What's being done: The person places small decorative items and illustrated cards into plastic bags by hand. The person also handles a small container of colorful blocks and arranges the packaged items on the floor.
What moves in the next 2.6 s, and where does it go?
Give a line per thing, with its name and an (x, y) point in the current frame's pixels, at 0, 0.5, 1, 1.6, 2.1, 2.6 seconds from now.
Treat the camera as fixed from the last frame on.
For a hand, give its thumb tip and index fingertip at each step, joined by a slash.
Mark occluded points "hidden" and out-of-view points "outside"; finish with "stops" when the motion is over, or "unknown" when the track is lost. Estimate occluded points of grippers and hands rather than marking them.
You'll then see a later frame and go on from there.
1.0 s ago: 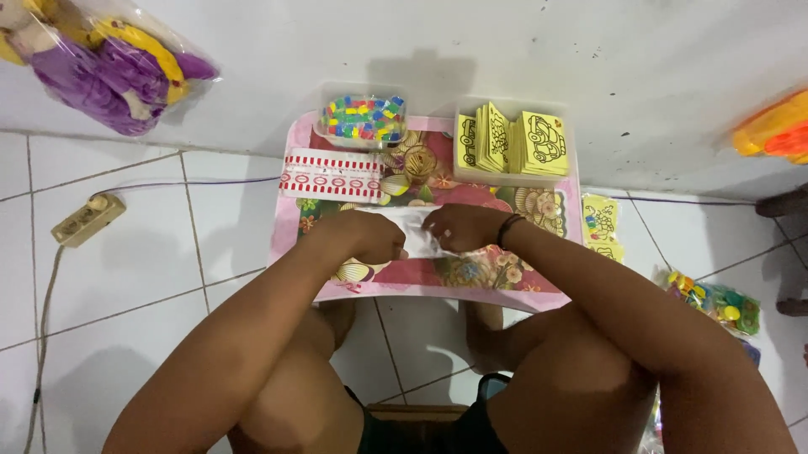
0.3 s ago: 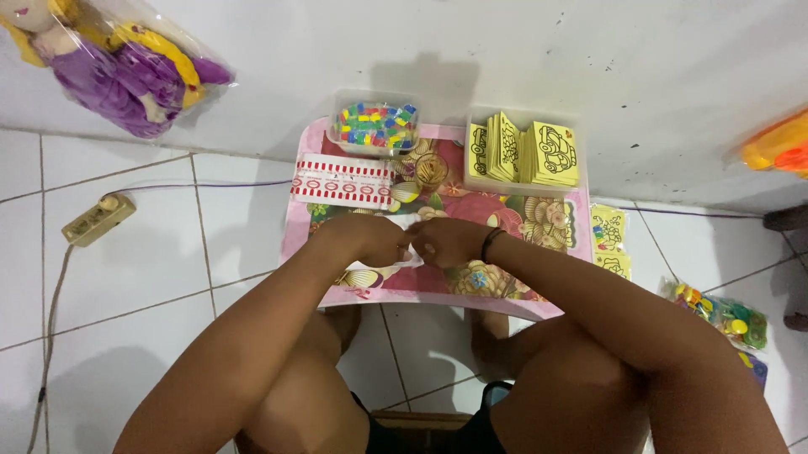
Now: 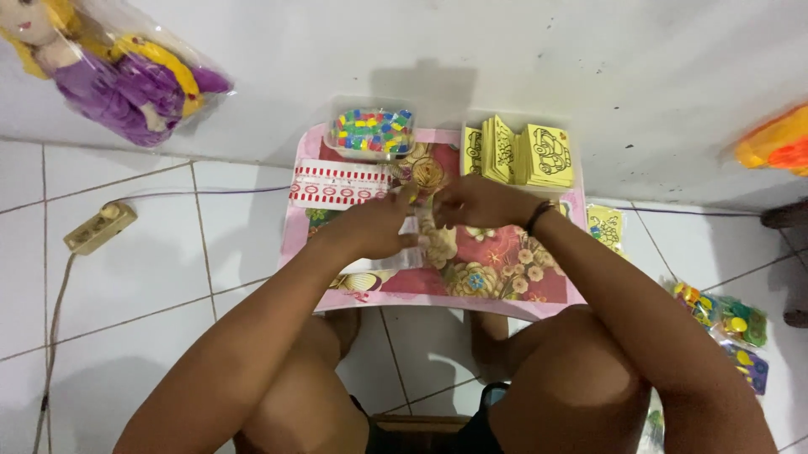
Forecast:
small clear plastic bag: (423, 217) (465, 179) (461, 180) (446, 168) (437, 164) (411, 156)
left hand: (415, 239)/(410, 189) (458, 196)/(462, 192) (453, 204)/(461, 180) (428, 197)/(428, 189) (413, 196)/(412, 191) (392, 189)/(396, 184)
right hand: (446, 218)/(445, 226) (493, 187)/(475, 188) (488, 174)/(480, 156) (471, 156)/(468, 185) (485, 135)/(470, 164) (471, 177)/(464, 172)

